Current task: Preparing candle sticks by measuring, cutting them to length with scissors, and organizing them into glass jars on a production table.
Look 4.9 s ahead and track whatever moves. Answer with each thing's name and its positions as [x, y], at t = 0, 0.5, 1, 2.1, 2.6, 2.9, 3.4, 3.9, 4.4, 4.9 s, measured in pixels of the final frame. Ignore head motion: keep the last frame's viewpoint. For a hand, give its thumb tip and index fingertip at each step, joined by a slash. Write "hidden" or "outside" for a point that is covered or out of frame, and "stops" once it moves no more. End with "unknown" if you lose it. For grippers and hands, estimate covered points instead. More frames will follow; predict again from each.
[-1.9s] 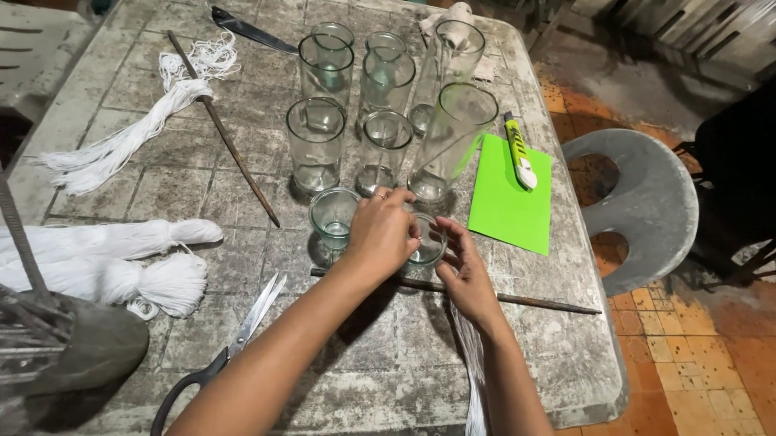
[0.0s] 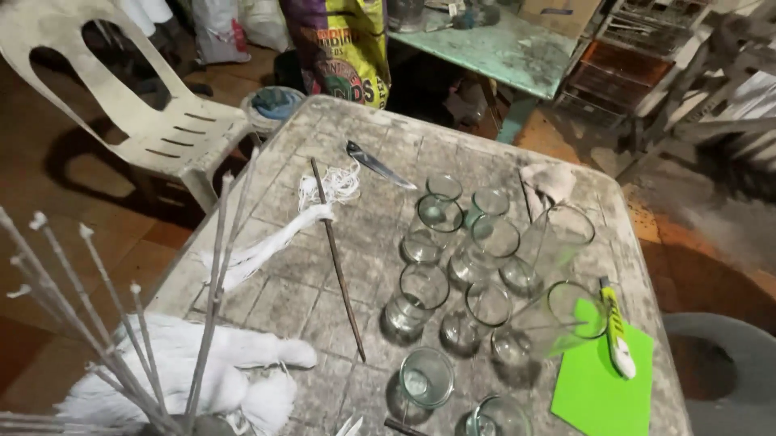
long waxed wick stick: hidden hidden hidden [302, 379] outside outside outside [427, 400] [426, 415] [419, 434]

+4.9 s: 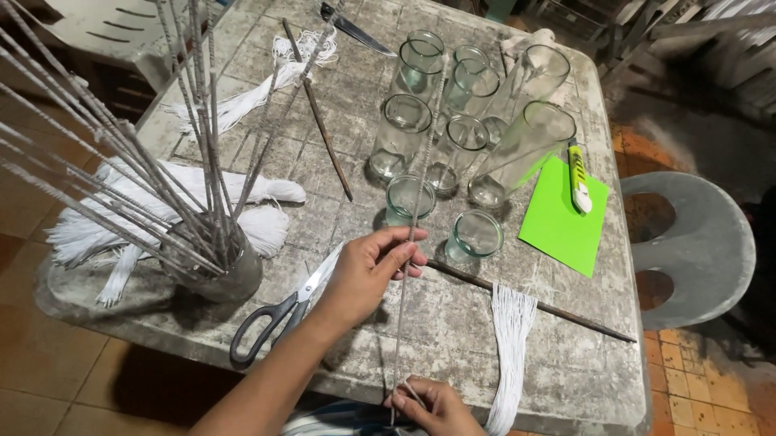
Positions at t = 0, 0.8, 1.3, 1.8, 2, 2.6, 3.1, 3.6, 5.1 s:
short waxed wick piece: [413, 394] [458, 359] [448, 330] [427, 352] [426, 349] [432, 346] [437, 343] [440, 350] [284, 250]
long waxed wick stick: [416, 224] [441, 196] [429, 190] [426, 190] [427, 190] [402, 143] [444, 181] [452, 190] hidden
left hand: [413, 248]/[424, 234] [439, 308]/[441, 282] [429, 293]/[428, 279] [428, 293]/[425, 278] [427, 294]/[425, 281] [414, 189]/[429, 161] [459, 197]/[453, 237] [440, 304]/[453, 276] [218, 269]/[210, 254]
right hand: [395, 395]/[386, 406] [428, 356]/[411, 347] [436, 342]/[431, 329] [427, 342]/[414, 339] [423, 343]/[411, 337] [456, 370]/[435, 368] [444, 332]/[433, 324] [434, 347]/[425, 332] [262, 254]/[256, 254]

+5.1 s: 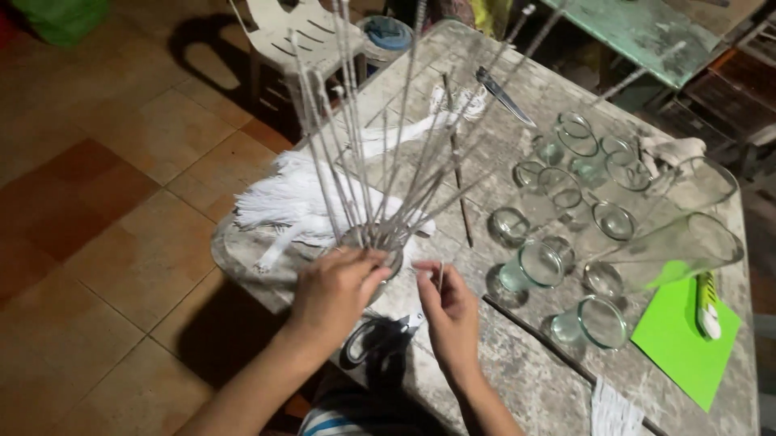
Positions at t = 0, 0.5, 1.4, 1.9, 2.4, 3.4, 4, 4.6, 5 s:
short waxed wick piece: [441, 277] [413, 252] [520, 245] [555, 291] [585, 329] hidden [427, 253] [411, 280] [401, 297]
long waxed wick stick: hidden [499, 171] [569, 191] [537, 234] [588, 263] [546, 241] [498, 149] hidden hidden
left hand: [390, 276]/[388, 261] [395, 274]/[380, 268] [385, 267]/[372, 248] [485, 320]/[478, 334] [511, 384]/[509, 393] [351, 255]/[341, 252] [346, 225]/[340, 238] [384, 240]/[381, 249] [361, 245]/[348, 246]
right hand: [424, 274]/[414, 272] [394, 253]/[396, 238] [493, 227]/[490, 225] [500, 287]/[502, 291] [550, 311]/[541, 288] [493, 231]/[479, 235] [396, 222]/[396, 207] [393, 270]/[411, 260] [379, 268]/[381, 261]

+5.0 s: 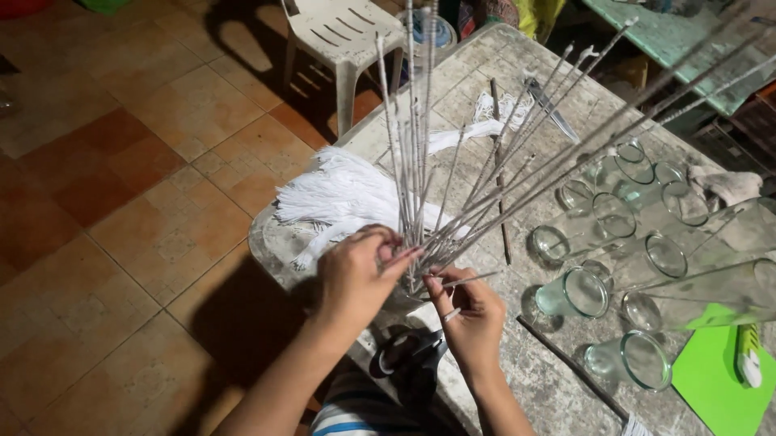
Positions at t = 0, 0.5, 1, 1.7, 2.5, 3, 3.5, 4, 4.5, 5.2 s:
short waxed wick piece: [451, 315] [455, 311] [449, 304] [464, 315] [459, 314] [481, 428] outside outside outside outside
medium waxed wick stick: [390, 151] [387, 178] [402, 162] [376, 178] [312, 135] [430, 275] [549, 299] [580, 328] [561, 342] [556, 303]
left hand: [411, 255]/[397, 254] [390, 236]/[389, 234] [407, 255]/[392, 243] [393, 216]/[395, 225] [367, 220]/[371, 219] [458, 319]/[441, 317] [564, 412]/[562, 375] [570, 424]/[557, 418] [557, 406]/[558, 395] [548, 397]/[552, 385]
right hand: [430, 282]/[432, 274] [433, 280]/[444, 281] [423, 275]/[433, 276] [438, 280]/[446, 273] [436, 285]/[433, 277] [427, 408]/[415, 394] outside outside outside/[500, 434] outside/[540, 432]

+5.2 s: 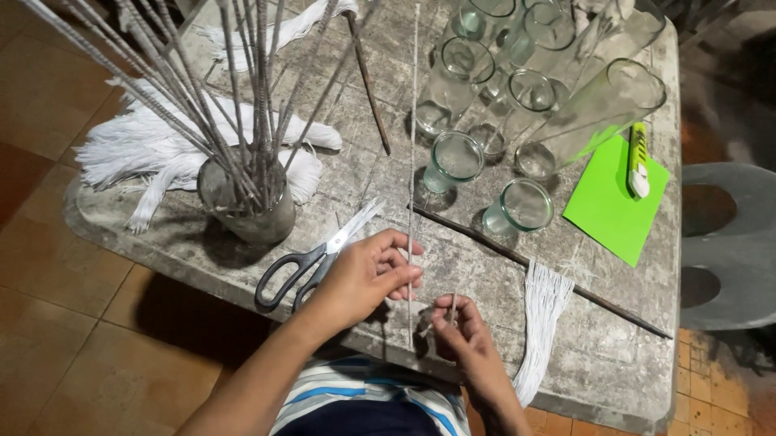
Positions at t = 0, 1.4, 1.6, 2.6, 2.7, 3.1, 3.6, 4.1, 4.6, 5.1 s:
short waxed wick piece: [453, 309] [440, 331] [442, 334] [450, 347] [450, 348] [451, 356] [448, 356] [454, 343] [478, 335] [473, 334]
medium waxed wick stick: [412, 176] [456, 198] [455, 202] [438, 211] [429, 220] [421, 237] [418, 239] [448, 305] [457, 329] [493, 258]
left hand: [414, 272]/[419, 260] [452, 317]/[440, 253] [440, 381]/[450, 295] [449, 314]/[465, 287] [434, 309]/[433, 308] [431, 325]/[436, 329] [436, 325]/[428, 326] [446, 308]/[441, 309] [443, 304]/[444, 295] [480, 375]/[472, 328]
right hand: [434, 318]/[436, 307] [438, 321]/[423, 308] [437, 323]/[425, 308] [445, 356]/[426, 346] [447, 363]/[429, 353] [449, 370]/[429, 361] [447, 372]/[427, 360] [447, 341]/[438, 331] [478, 332]/[454, 319] [472, 327]/[461, 317]

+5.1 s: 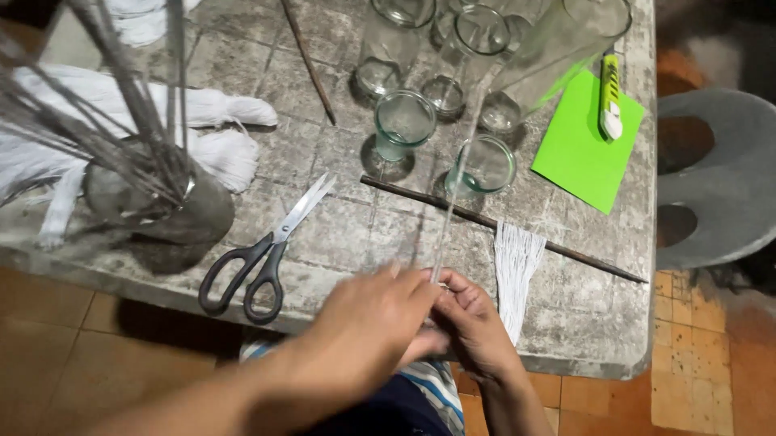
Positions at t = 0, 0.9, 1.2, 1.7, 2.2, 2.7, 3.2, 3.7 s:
short waxed wick piece: [436, 300] [424, 299] [422, 319] [414, 339] [411, 333] [416, 302] [421, 310] hidden
medium waxed wick stick: [449, 218] [426, 215] [410, 226] [391, 277] [390, 276] [389, 250] [424, 236] [405, 272]
left hand: [442, 343]/[430, 296] [418, 327]/[411, 309] [417, 300]/[420, 275] [387, 299]/[382, 313] [381, 293]/[375, 306] [370, 263]/[379, 257] [400, 215]/[371, 188] [387, 224]/[391, 230]
right hand: [432, 294]/[422, 284] [415, 298]/[402, 290] [415, 325]/[398, 321] [410, 349]/[389, 347] [409, 343]/[387, 339] [407, 307]/[395, 301] [414, 314]/[399, 305] [419, 290]/[392, 296]

